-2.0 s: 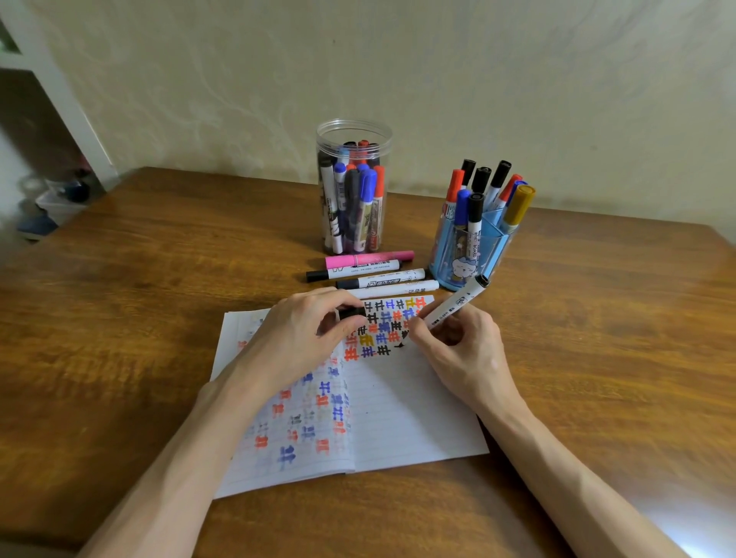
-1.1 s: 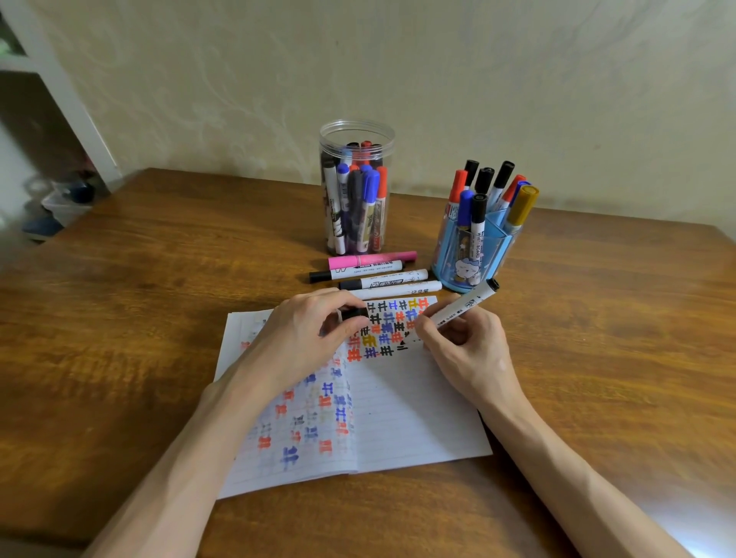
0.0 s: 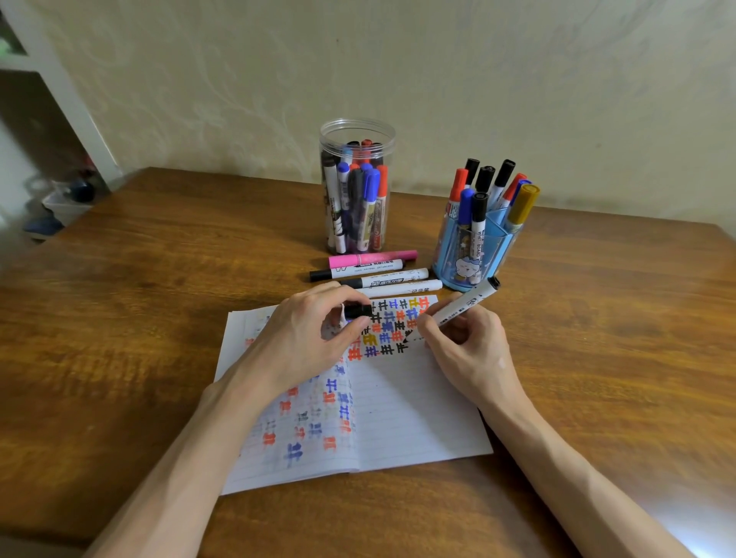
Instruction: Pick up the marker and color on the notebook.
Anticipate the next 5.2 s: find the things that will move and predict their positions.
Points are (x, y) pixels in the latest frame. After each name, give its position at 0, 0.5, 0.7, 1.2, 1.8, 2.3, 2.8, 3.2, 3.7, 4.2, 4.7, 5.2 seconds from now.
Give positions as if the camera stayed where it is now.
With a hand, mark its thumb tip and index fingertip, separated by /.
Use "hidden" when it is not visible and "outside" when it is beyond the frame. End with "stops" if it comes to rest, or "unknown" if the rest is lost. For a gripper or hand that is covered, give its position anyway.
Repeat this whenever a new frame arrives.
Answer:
white marker with black cap: (459, 306) (465, 302) (458, 303) (422, 311) (419, 315) (446, 205) (490, 200) (483, 229) stops
all-white marker: (396, 289) (396, 289) (396, 289) (396, 289) (396, 289) (396, 289) (396, 289) (396, 289) (396, 289) (389, 291) (408, 271) (445, 299)
left hand: (369, 319)/(373, 299) (376, 328)/(376, 306) (377, 332)/(382, 309) (373, 326)/(381, 299) (379, 317)/(388, 296) (435, 184)/(435, 172) (497, 165)/(487, 143) (487, 216)/(494, 182) (373, 278)/(365, 255) (358, 294)/(343, 287) (368, 281)/(362, 275) (411, 314)/(411, 312)
right hand: (420, 315)/(424, 324) (429, 307)/(430, 313) (425, 301)/(426, 310) (432, 295)/(411, 300) (433, 297)/(424, 305) (499, 270)/(526, 227) (495, 273)/(524, 229) (492, 274)/(522, 228) (470, 290)/(492, 257) (453, 299)/(466, 270) (432, 287)/(419, 292) (434, 290)/(423, 307)

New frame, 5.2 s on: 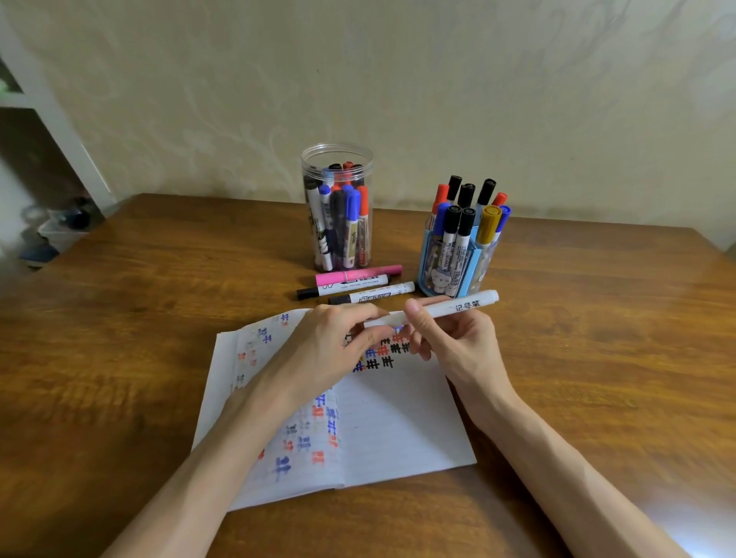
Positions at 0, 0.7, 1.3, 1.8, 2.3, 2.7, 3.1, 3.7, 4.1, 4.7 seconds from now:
all-white marker: (428, 312) (432, 312) (436, 310) (469, 302) (449, 315) (449, 318) (451, 317) stops
left hand: (392, 329)/(394, 326) (392, 325)/(391, 343) (396, 323)/(393, 344) (373, 326)/(376, 336) (368, 342)/(367, 338) (367, 343)/(366, 341) (372, 340)/(370, 333) (371, 335)/(368, 327) stops
right hand: (413, 305)/(404, 322) (411, 309)/(404, 318) (412, 303)/(406, 324) (441, 291)/(432, 314) (408, 320)/(411, 331) (406, 324)/(411, 334) (407, 325)/(417, 333) stops

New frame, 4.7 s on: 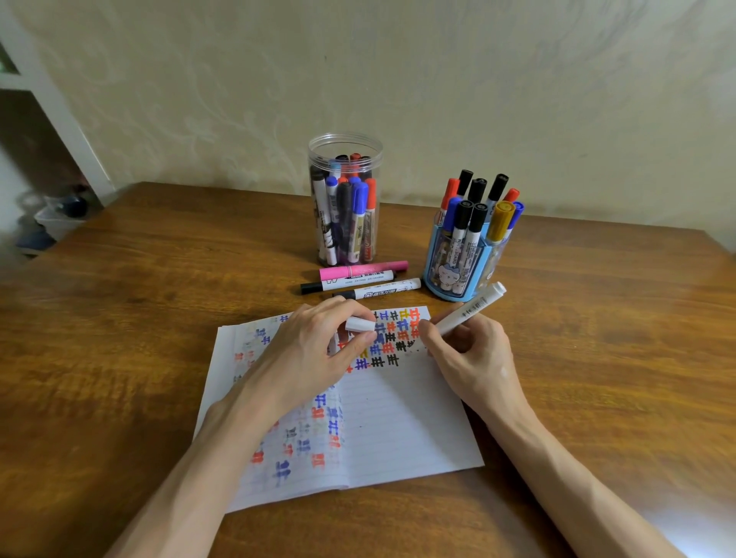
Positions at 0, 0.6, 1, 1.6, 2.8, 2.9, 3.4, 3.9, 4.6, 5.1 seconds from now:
all-white marker: (463, 313) (464, 310) (469, 307) (421, 322) (329, 319) (269, 341) outside hidden hidden hidden
left hand: (377, 335)/(376, 322) (375, 336)/(376, 317) (381, 340)/(381, 322) (375, 336)/(382, 316) (323, 301)/(320, 274) (263, 313)/(254, 272) outside outside (362, 289)/(361, 269) (351, 292)/(342, 277)
right hand: (420, 322)/(427, 332) (420, 325)/(429, 336) (427, 310)/(428, 315) (427, 310)/(403, 313) (351, 384)/(352, 317) (321, 395)/(321, 315) outside (173, 412)/(161, 354) (423, 317)/(425, 289) (428, 313)/(429, 296)

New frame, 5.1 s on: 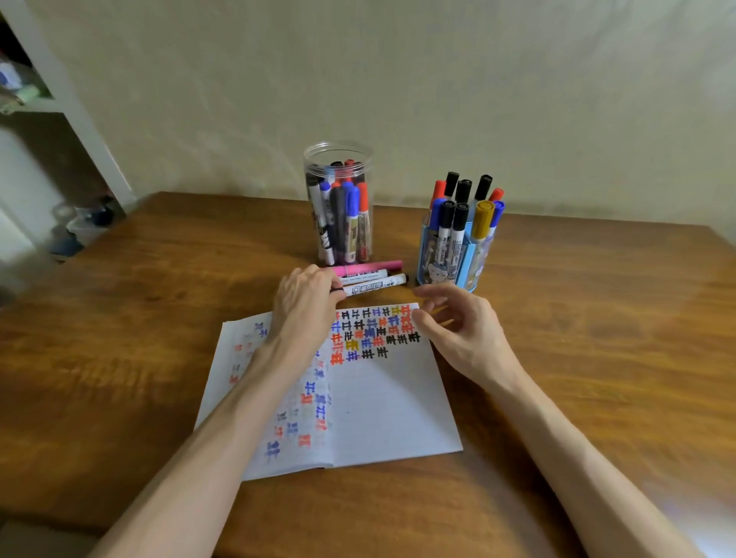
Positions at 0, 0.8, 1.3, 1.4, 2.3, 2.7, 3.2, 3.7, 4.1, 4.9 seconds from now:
white marker with dark cap: (367, 285) (453, 293) (449, 311) (447, 312) (448, 313) (446, 313) (446, 316) (452, 312) (449, 312) (409, 314)
left hand: (346, 289)/(338, 276) (370, 316)/(380, 331) (358, 313)/(365, 304) (358, 313)/(364, 304) (361, 319)/(362, 306) (361, 319)/(362, 307) (361, 316)/(363, 306) (367, 325)/(365, 300) (370, 327)/(362, 311) (370, 330)/(376, 311)
right hand: (415, 308)/(416, 292) (423, 291)/(419, 314) (406, 319)/(409, 323) (407, 323)/(406, 328) (410, 324)/(410, 331) (407, 325)/(412, 332) (406, 327)/(407, 333) (412, 326)/(410, 332) (409, 329)/(409, 335) (416, 309)/(410, 314)

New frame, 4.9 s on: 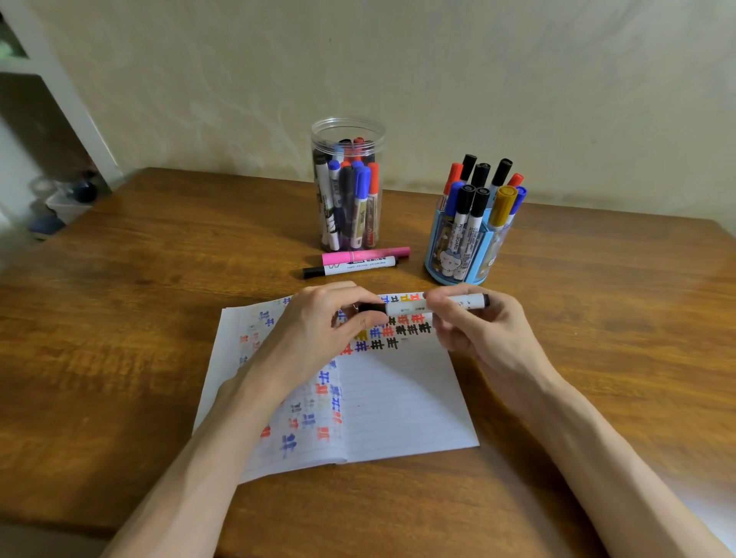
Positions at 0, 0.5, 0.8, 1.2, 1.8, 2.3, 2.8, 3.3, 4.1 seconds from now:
white marker with dark cap: (423, 304) (419, 315) (390, 304) (154, 394) hidden hidden hidden hidden hidden
whiteboard marker with black cap: (351, 267) (351, 267) (351, 267) (351, 267) (351, 267) (351, 267) (351, 267) (351, 269) (439, 288)
left hand: (383, 319)/(388, 300) (378, 316)/(385, 304) (380, 294)/(379, 285) (150, 361)/(157, 352) outside (237, 352)/(243, 340) (334, 279)/(329, 259) (321, 273)/(314, 262) (392, 305)/(399, 299)
right hand: (433, 299)/(426, 304) (426, 316)/(422, 316) (406, 327)/(400, 314) (263, 385)/(231, 372) (127, 414)/(86, 417) (371, 320)/(350, 313) (414, 312)/(401, 302) (416, 311)/(405, 302) (421, 284)/(417, 317)

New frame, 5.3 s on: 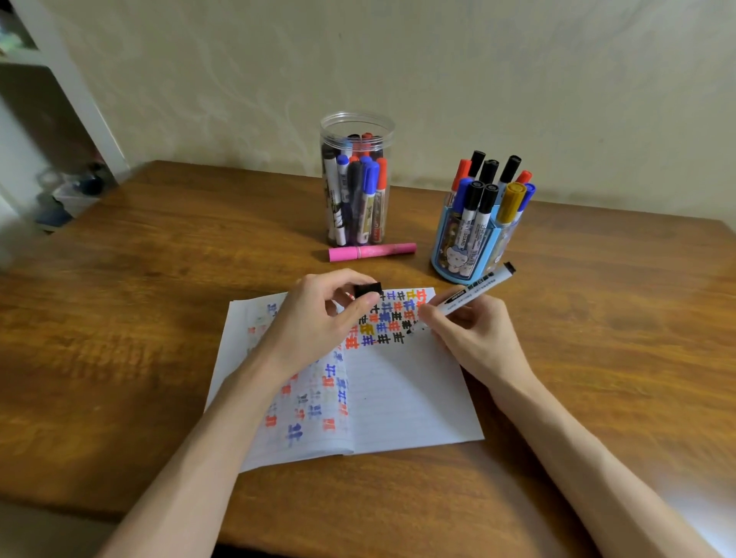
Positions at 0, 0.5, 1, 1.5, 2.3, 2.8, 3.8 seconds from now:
whiteboard marker with black cap: (469, 293) (464, 297) (469, 295) (475, 295) (470, 297) (472, 295) (437, 303)
left hand: (376, 292)/(379, 277) (376, 295)/(375, 281) (376, 295)/(374, 281) (374, 295)/(374, 282) (375, 296)/(375, 283) (376, 298)/(378, 285) (380, 310)/(387, 291)
right hand: (424, 308)/(426, 313) (421, 311)/(426, 318) (424, 309)/(428, 315) (429, 309)/(434, 315) (425, 308)/(429, 315) (428, 307)/(433, 316) (426, 292)/(413, 295)

